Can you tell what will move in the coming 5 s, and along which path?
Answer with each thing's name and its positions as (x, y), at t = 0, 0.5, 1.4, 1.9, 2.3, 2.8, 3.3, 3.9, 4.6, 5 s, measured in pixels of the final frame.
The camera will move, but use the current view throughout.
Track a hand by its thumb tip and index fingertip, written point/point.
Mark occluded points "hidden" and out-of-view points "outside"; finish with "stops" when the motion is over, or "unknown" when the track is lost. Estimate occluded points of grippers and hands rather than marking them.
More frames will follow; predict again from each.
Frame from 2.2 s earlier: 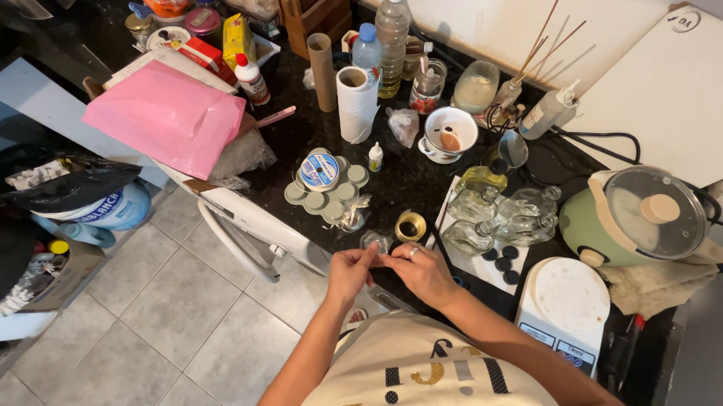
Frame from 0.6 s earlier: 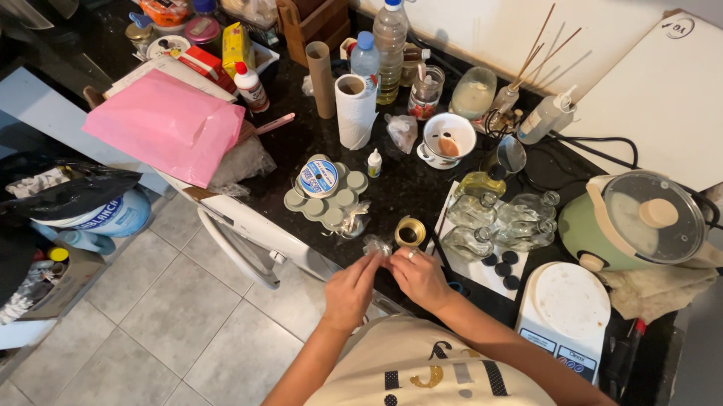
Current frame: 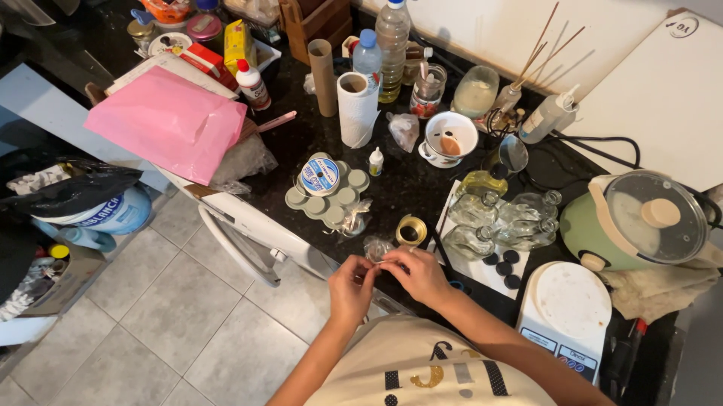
left hand: (379, 268)/(371, 270) (376, 251)/(374, 249) (370, 251)/(373, 243) (373, 260)/(368, 252) (384, 252)/(379, 238) (373, 243)/(378, 240) (364, 247)/(366, 241) (367, 256)/(375, 246) (373, 243)/(369, 244) (355, 241)/(359, 245)
right hand: (382, 263)/(383, 258) (388, 253)/(385, 249) (386, 254)/(385, 237) (386, 258)/(385, 249) (391, 257)/(392, 249) (391, 240)/(390, 243) (396, 249)/(399, 247) (379, 257)/(380, 246) (380, 249)/(380, 246) (388, 246)/(389, 245)

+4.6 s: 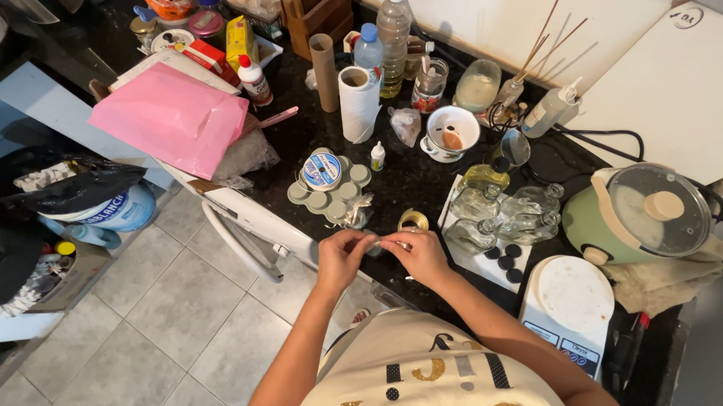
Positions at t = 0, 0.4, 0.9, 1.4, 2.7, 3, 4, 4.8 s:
small clear cellophane packet with ribbon: (373, 245) (368, 243) (371, 239) (375, 245) (385, 247) (388, 246) (392, 247) (390, 238)
left hand: (376, 237)/(372, 238) (357, 235)/(362, 239) (362, 232)/(365, 238) (371, 241)/(372, 243) (385, 252)/(386, 240) (388, 252)/(388, 235) (392, 247)/(389, 227) (391, 242)/(392, 223)
right hand: (382, 243)/(383, 240) (391, 240)/(391, 239) (408, 236)/(409, 235) (375, 256)/(380, 256) (389, 246)/(394, 248) (393, 244)/(396, 249) (404, 243)/(401, 245) (402, 235)/(401, 235)

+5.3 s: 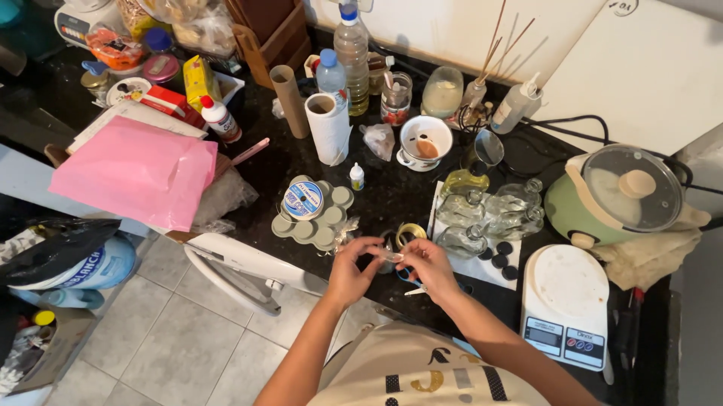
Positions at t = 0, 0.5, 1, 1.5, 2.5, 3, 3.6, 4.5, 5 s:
left hand: (384, 260)/(383, 242) (380, 262)/(380, 258) (366, 266)/(362, 274) (377, 277)/(380, 279) (392, 273)/(399, 280) (393, 280)/(397, 282) (383, 303)/(387, 295) (394, 273)/(376, 241) (388, 258)/(383, 249)
right hand: (401, 258)/(402, 255) (399, 260)/(400, 253) (402, 257)/(409, 259) (402, 266)/(408, 266) (400, 263)/(405, 269) (403, 285)/(401, 285) (400, 284)/(393, 289) (402, 268)/(397, 267) (395, 277)/(397, 278)

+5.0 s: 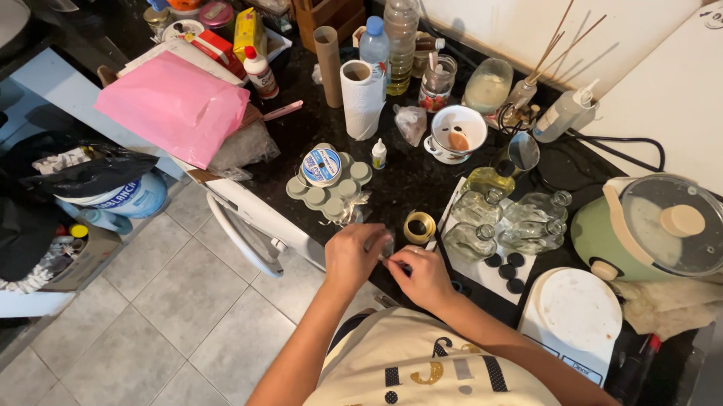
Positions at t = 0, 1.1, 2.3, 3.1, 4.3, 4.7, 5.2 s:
left hand: (386, 239)/(383, 229) (399, 253)/(371, 224) (381, 267)/(374, 261) (377, 248)/(382, 243) (381, 246)/(377, 255) (366, 246)/(367, 252) (381, 243)/(382, 245)
right hand: (390, 260)/(391, 262) (400, 263)/(398, 269) (388, 261)/(386, 256) (396, 248)/(399, 250) (387, 251)/(385, 245) (399, 244)/(400, 245) (387, 252)/(389, 245)

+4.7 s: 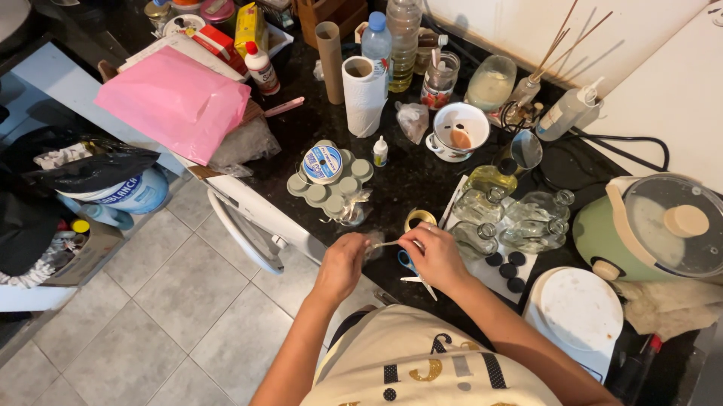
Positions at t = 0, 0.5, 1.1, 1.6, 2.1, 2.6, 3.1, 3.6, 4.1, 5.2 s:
small clear cellophane packet with ribbon: (373, 244) (381, 245) (382, 247) (386, 253) (386, 252) (383, 257) (383, 259) (384, 255) (387, 246) (387, 245)
left hand: (368, 242)/(369, 248) (382, 238)/(383, 240) (380, 250)/(377, 241) (370, 244)/(367, 251) (393, 249)/(388, 245) (381, 237)/(378, 243) (375, 269)/(372, 265) (372, 259)/(370, 257) (373, 248)/(371, 249) (381, 234)/(374, 239)
right hand: (401, 240)/(402, 241) (388, 248)/(391, 241) (395, 246)/(395, 247) (406, 245)/(411, 254) (395, 255)/(394, 237) (388, 246)/(394, 250) (380, 246)/(384, 249) (392, 250)/(395, 233) (399, 228)/(406, 234) (402, 235)/(405, 237)

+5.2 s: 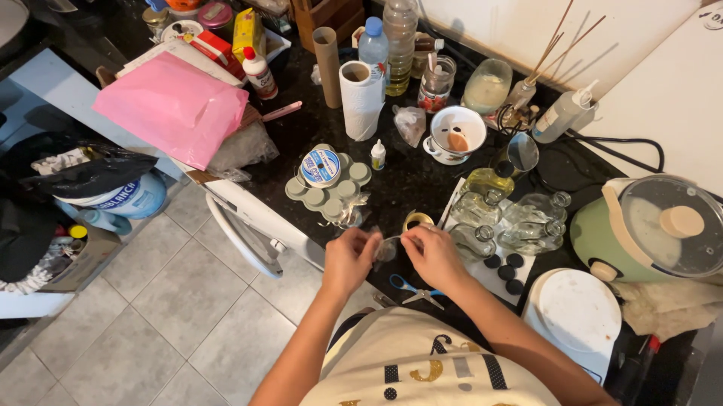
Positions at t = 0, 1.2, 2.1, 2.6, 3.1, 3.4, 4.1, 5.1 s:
left hand: (379, 238)/(372, 244) (387, 266)/(385, 271) (392, 288)/(387, 275) (386, 265)/(387, 267) (391, 266)/(387, 271) (390, 267)/(386, 269) (387, 271)/(386, 266) (382, 272)/(383, 271)
right hand: (400, 239)/(403, 241) (380, 277)/(398, 276) (399, 273)/(397, 272) (399, 271)/(393, 273) (394, 273)/(392, 272) (396, 272)/(394, 270) (393, 269)/(391, 268) (387, 271)/(388, 265)

